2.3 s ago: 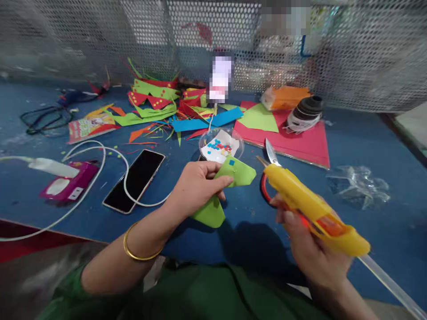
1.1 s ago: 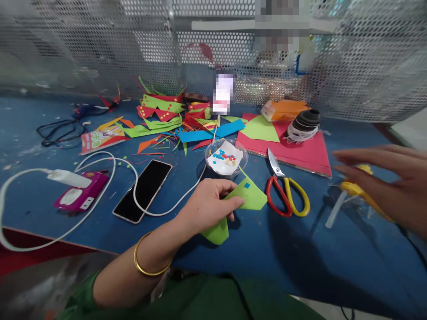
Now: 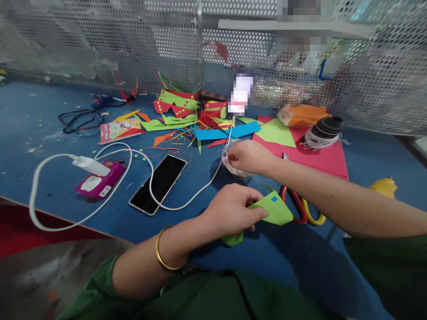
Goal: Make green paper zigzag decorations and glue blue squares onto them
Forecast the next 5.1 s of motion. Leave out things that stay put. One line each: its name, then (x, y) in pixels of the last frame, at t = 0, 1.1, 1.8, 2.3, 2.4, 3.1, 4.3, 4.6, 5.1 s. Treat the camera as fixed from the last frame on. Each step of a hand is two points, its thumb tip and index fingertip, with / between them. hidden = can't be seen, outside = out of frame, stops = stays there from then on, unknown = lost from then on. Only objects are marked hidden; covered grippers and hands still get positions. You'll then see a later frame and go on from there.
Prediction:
green paper zigzag cutout: (260, 212) (254, 198) (260, 196) (260, 197) (260, 197) (263, 197) (266, 199) (267, 201) (268, 203)
left hand: (265, 213)/(267, 219) (266, 199)/(263, 198) (270, 203)/(268, 204) (274, 206)/(270, 207) (274, 206)/(270, 206) (275, 207)/(273, 206) (279, 199)/(278, 198) (281, 198)/(276, 199) (294, 203)/(275, 201)
right hand: (231, 159)/(231, 163) (288, 199)/(287, 207) (296, 197)/(292, 201) (283, 200)/(277, 203) (286, 199)/(279, 201) (283, 200)/(280, 202) (288, 194)/(286, 198) (286, 195)/(283, 198) (285, 195)/(284, 199)

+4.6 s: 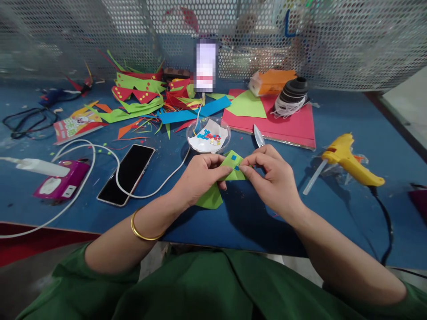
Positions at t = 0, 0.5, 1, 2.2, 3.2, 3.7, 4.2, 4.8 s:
small blue paper square: (237, 168) (236, 168) (236, 169) (230, 165) (229, 167) stops
left hand: (237, 169)/(234, 171) (246, 171)/(233, 173) (245, 173)/(232, 175) (227, 161)/(225, 171) (227, 163)/(223, 172) (231, 170)/(228, 170) (232, 171)/(228, 171) (232, 173)/(232, 170)
right hand: (244, 165)/(241, 169) (242, 166)/(242, 170) (244, 168)/(242, 172) (240, 169)/(242, 153) stops

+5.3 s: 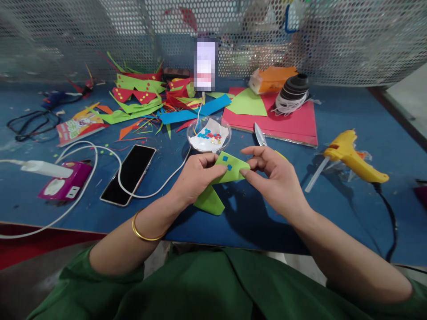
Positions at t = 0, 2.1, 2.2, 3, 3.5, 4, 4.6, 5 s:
green paper zigzag cutout: (220, 175) (214, 165) stops
yellow hot glue gun: (350, 154) hidden (363, 175) (267, 195) stops
small blue paper square: (230, 167) (223, 154) stops

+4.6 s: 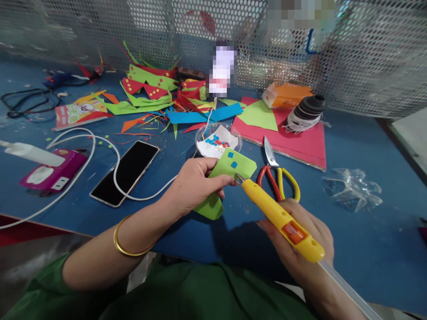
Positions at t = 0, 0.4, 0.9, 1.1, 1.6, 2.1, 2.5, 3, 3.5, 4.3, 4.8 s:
green paper zigzag cutout: (223, 175) (223, 175) (223, 175) (223, 175) (223, 175) (223, 175) (220, 174) (223, 176) (223, 177) (226, 190) (228, 192)
yellow hot glue gun: (280, 219) (280, 218) (282, 219) (280, 220) (282, 220) (283, 220) (296, 234) (339, 203) (368, 184) stops
small blue paper square: (234, 164) (234, 165) (234, 164) (234, 165) (234, 164) (233, 165) (231, 162) (234, 166) (236, 168) (240, 181) (241, 185)
left hand: (237, 179)/(236, 182) (237, 180)/(236, 181) (237, 180)/(235, 181) (236, 179)/(235, 181) (237, 179)/(235, 181) (236, 179)/(236, 181) (235, 177)/(234, 179) (236, 179)/(236, 182) (234, 176)/(237, 185) (233, 188)/(237, 196) (232, 192)/(237, 199)
right hand: (260, 218)/(271, 219) (262, 217)/(271, 220) (261, 217)/(272, 221) (260, 218)/(270, 220) (261, 217)/(272, 221) (263, 218)/(273, 220) (267, 226)/(274, 226) (315, 206)/(304, 200) (362, 191)/(365, 184) (234, 138)/(230, 142) (221, 134)/(224, 141)

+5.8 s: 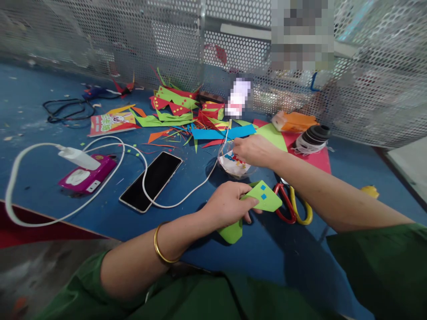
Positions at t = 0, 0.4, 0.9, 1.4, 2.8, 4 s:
green paper zigzag cutout: (251, 202) (250, 201) (246, 190) (249, 193) (258, 195) (256, 196)
small blue paper square: (264, 196) (263, 196) (259, 179) (262, 187) (272, 191) (268, 187)
left hand: (257, 202)/(261, 209) (257, 201)/(260, 208) (254, 187)/(259, 191) (258, 192)/(260, 197) (269, 206)/(265, 205) (267, 198)/(254, 182)
right hand: (239, 152)/(241, 157) (241, 148)/(241, 151) (294, 179)/(295, 183) (279, 196)/(276, 199) (282, 200)/(277, 201) (286, 195)/(287, 202)

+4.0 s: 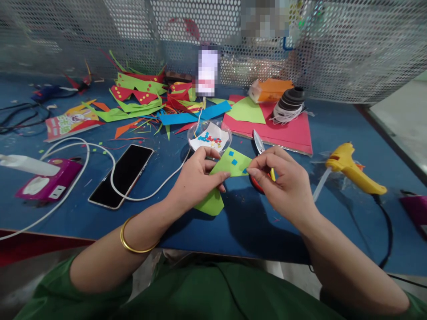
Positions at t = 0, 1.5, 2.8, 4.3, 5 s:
small blue paper square: (234, 162) (233, 170) (232, 169) (233, 165) (236, 167)
small blue paper square: (245, 172) (236, 180) (236, 177) (238, 173) hidden
left hand: (233, 174)/(220, 160) (237, 181)/(235, 185) (235, 180)/(235, 183) (231, 177)/(232, 179) (234, 178)/(232, 182)
right hand: (252, 167)/(252, 174) (244, 174)/(243, 181) (237, 175)/(241, 160) stops

